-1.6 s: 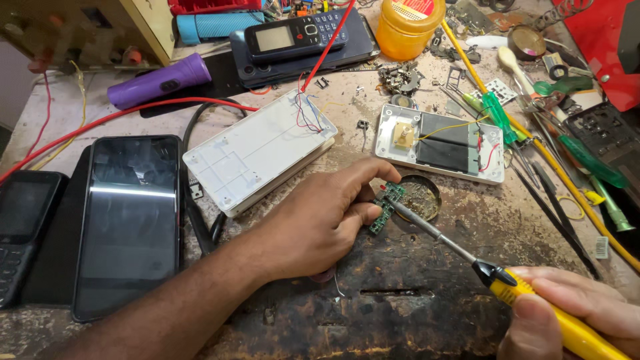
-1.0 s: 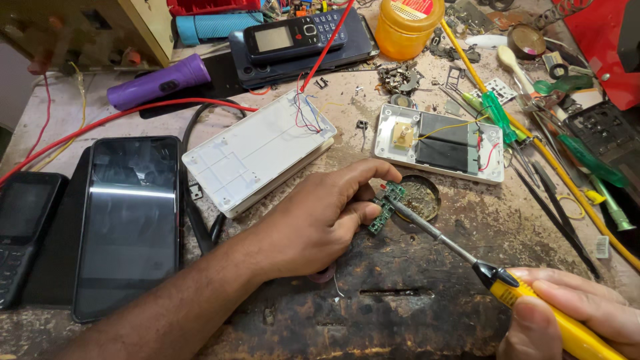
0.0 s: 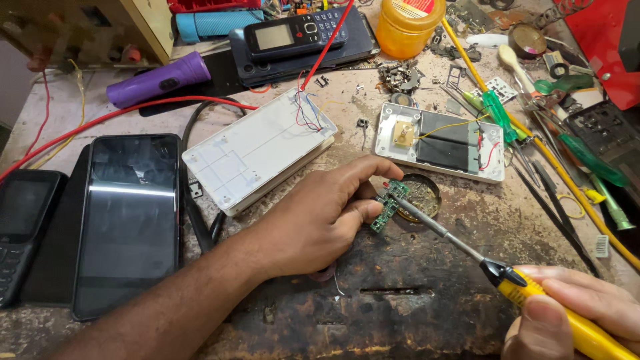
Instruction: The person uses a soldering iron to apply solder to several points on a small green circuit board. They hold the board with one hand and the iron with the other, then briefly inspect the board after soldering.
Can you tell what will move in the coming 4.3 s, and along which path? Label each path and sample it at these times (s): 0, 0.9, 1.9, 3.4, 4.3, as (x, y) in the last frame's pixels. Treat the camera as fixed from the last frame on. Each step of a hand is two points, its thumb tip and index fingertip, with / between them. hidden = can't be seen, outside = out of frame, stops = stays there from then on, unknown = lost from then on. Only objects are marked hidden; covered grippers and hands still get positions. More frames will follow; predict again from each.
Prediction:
yellow soldering iron: (517, 286) (509, 285) (557, 292) (505, 284) (521, 288)
right hand: (530, 303)/(546, 293) (529, 296)/(545, 298) (566, 308)/(569, 285) (522, 294)/(533, 289) (550, 314)/(561, 287)

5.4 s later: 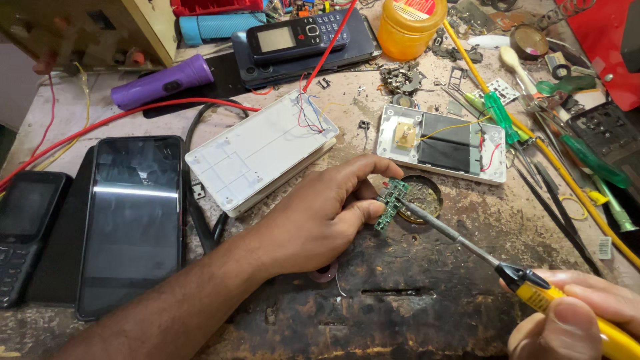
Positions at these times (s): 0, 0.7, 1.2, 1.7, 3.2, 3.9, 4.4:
yellow soldering iron: (534, 291) (519, 286) (522, 290) (512, 292) (526, 298) (520, 298) (519, 296)
right hand: (568, 314)/(574, 298) (550, 306)/(552, 308) (548, 302)/(563, 296) (540, 323)/(548, 287) (544, 320)/(557, 292) (566, 336)/(552, 296) (549, 323)/(552, 292)

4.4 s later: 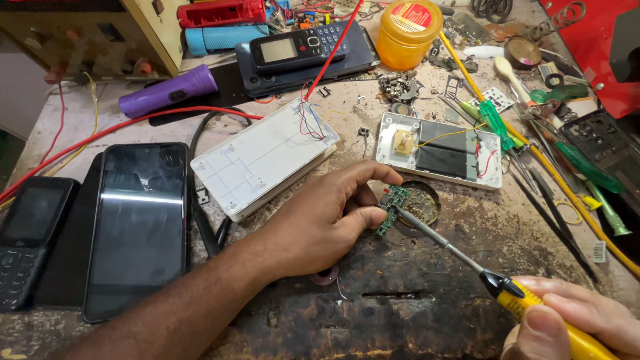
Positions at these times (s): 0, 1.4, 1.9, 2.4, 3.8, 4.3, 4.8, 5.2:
yellow soldering iron: (515, 297) outside outside (625, 14) stops
small green circuit board: (392, 210) (394, 207) (392, 203) (395, 203) (424, 230) (424, 232) (443, 240) (433, 240)
left hand: (381, 217)/(396, 188) (386, 208)/(408, 175) (381, 207)/(397, 179) (382, 211)/(404, 178) (401, 228)/(414, 212) (409, 224)/(420, 214) (423, 263)/(430, 224) (423, 264)/(424, 222)
right hand: (545, 324)/(547, 293) outside outside (559, 40)/(601, 26) (442, 261)/(450, 214) (445, 256)/(453, 218) (475, 264)/(469, 218) (463, 259)/(451, 231)

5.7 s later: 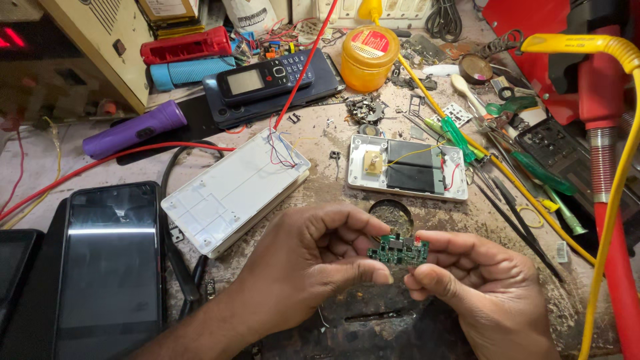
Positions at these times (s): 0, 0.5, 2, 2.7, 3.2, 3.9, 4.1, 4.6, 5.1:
small green circuit board: (399, 251) (405, 250) (386, 242) (361, 240) (380, 238) (354, 234) (354, 234) (352, 255) (352, 266)
small round metal tin: (390, 218) (390, 218) (390, 218) (386, 225) (401, 215) (411, 222) stops
left hand: (387, 278)/(384, 240) (376, 254)/(381, 224) (363, 242)/(373, 220) (351, 230)/(357, 188) (366, 244)/(375, 189) (321, 218)/(332, 195) (341, 227)/(336, 211) (352, 231)/(339, 232) (345, 207)/(330, 226)
right hand: (429, 273)/(424, 239) (422, 268)/(434, 256) (408, 262)/(412, 247) (388, 255)/(413, 231) (386, 256)/(388, 233) (448, 233)/(455, 237) (439, 237)/(455, 256) (412, 249)/(419, 239) (454, 207)/(464, 200)

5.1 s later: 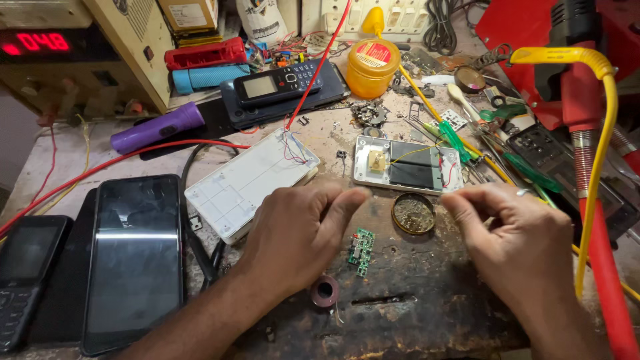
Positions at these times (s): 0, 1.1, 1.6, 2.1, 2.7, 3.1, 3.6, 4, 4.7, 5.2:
small green circuit board: (361, 251) (375, 233) (364, 234) (367, 233) (377, 236) (391, 220) (395, 221) (394, 221) (390, 222) (382, 228)
left hand: (355, 197)/(340, 216) (363, 223)/(363, 216) (371, 229)/(373, 218) (365, 214)/(367, 198) (370, 230)/(378, 211) (369, 215)/(375, 204) (370, 214)/(380, 208) (369, 215)/(377, 205) (371, 222)/(381, 208) (307, 148)/(273, 114)
right hand: (453, 201)/(461, 194) (372, 250)/(379, 212) (369, 258)/(376, 202) (379, 262)/(390, 213) (368, 266)/(382, 210) (401, 245)/(412, 206) (407, 244)/(410, 210) (408, 243)/(410, 210) (401, 245)/(413, 206) (388, 248)/(402, 217)

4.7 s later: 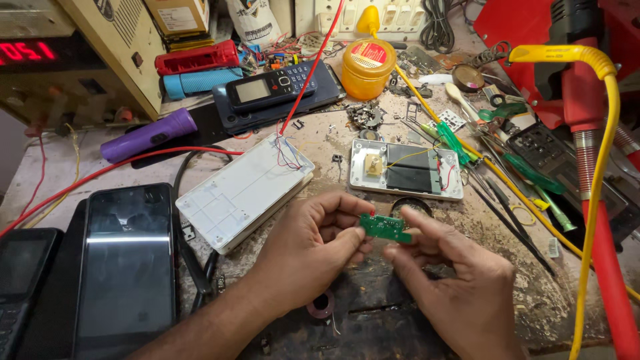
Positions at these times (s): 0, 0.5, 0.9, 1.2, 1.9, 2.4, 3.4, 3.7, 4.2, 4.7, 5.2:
small green circuit board: (385, 228) (377, 235) (381, 238) (381, 240) (368, 259) (363, 257) (373, 250) stops
white plastic case with thin wires: (245, 191) (245, 191) (208, 208) (247, 202) stops
left hand: (365, 229)/(375, 214) (297, 155)/(262, 121) (311, 161)/(305, 161) (335, 215)/(335, 196) (343, 224)/(348, 211) (344, 219)/(339, 207) (355, 231)/(356, 221) (352, 234)/(353, 225) (351, 242)/(350, 228) (342, 226)/(354, 188) (348, 242)/(344, 237)
right hand: (396, 252)/(408, 211) (384, 255)/(397, 223) (388, 257)/(395, 222) (394, 257)/(394, 221) (369, 280)/(395, 235) (369, 273)/(378, 252) (385, 235)/(388, 231) (392, 235)/(395, 225) (381, 245)/(385, 233) (386, 246)/(389, 235) (417, 222)/(420, 200)

